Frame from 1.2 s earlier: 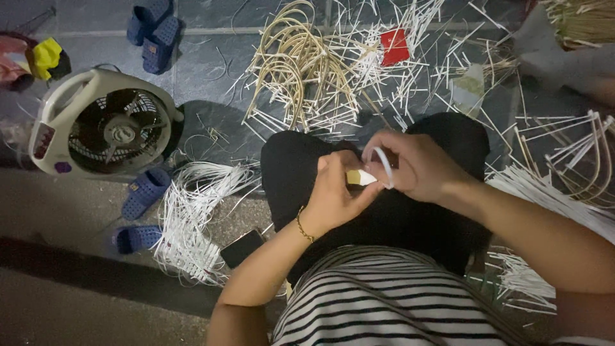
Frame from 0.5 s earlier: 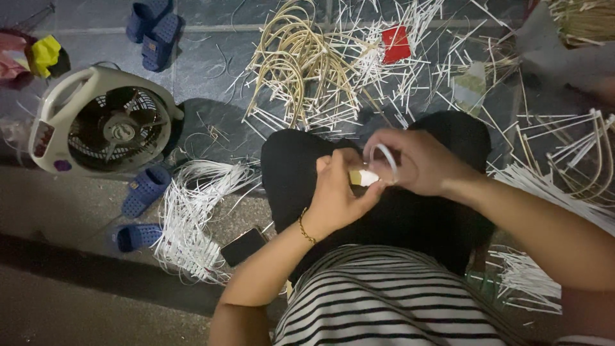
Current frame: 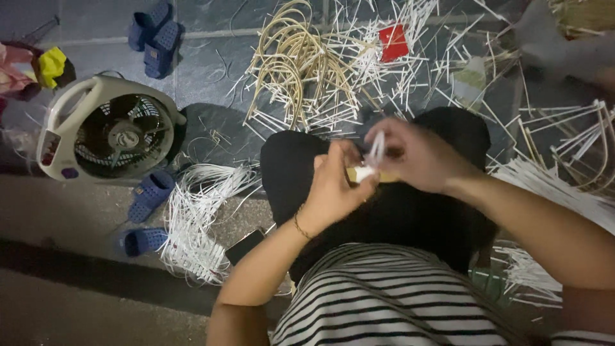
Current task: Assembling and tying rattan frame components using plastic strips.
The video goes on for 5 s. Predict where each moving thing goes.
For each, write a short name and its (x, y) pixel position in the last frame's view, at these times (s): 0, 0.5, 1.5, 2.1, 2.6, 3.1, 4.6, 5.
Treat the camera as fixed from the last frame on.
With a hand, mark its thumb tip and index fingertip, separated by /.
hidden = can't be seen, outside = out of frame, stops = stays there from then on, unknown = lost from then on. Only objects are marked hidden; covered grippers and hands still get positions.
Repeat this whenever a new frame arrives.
U-shaped rattan frame bundle with white crossbars: (367, 175) (374, 171) (366, 138) (349, 170) (349, 154) (408, 135) (449, 148) (435, 134)
white plastic tying strip: (378, 149) (410, 235) (432, 193) (433, 84) (405, 131) (330, 135) (362, 135) (358, 133)
left hand: (372, 179)/(353, 153) (353, 166)/(343, 146) (364, 168)/(365, 141) (340, 176)/(345, 153) (301, 122)/(309, 96) (327, 136)/(333, 127) (351, 144)/(354, 134) (350, 141)/(353, 134)
right hand: (373, 166)/(372, 143) (386, 195)/(384, 185) (388, 180)/(386, 171) (387, 173)/(378, 171) (430, 112)/(413, 103) (333, 124)/(329, 112) (358, 149)/(353, 136) (357, 147)/(357, 131)

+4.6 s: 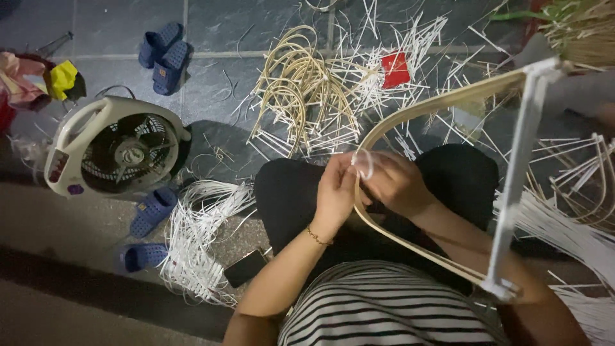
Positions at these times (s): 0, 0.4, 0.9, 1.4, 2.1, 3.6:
U-shaped rattan frame bundle with white crossbars: (452, 178) (438, 163) (428, 157) (447, 165) (428, 161) (409, 163)
right hand: (361, 174)/(357, 162) (361, 172)/(361, 157) (363, 172)/(357, 160) (360, 173)/(361, 159) (367, 168)/(361, 152) (389, 164)/(384, 159)

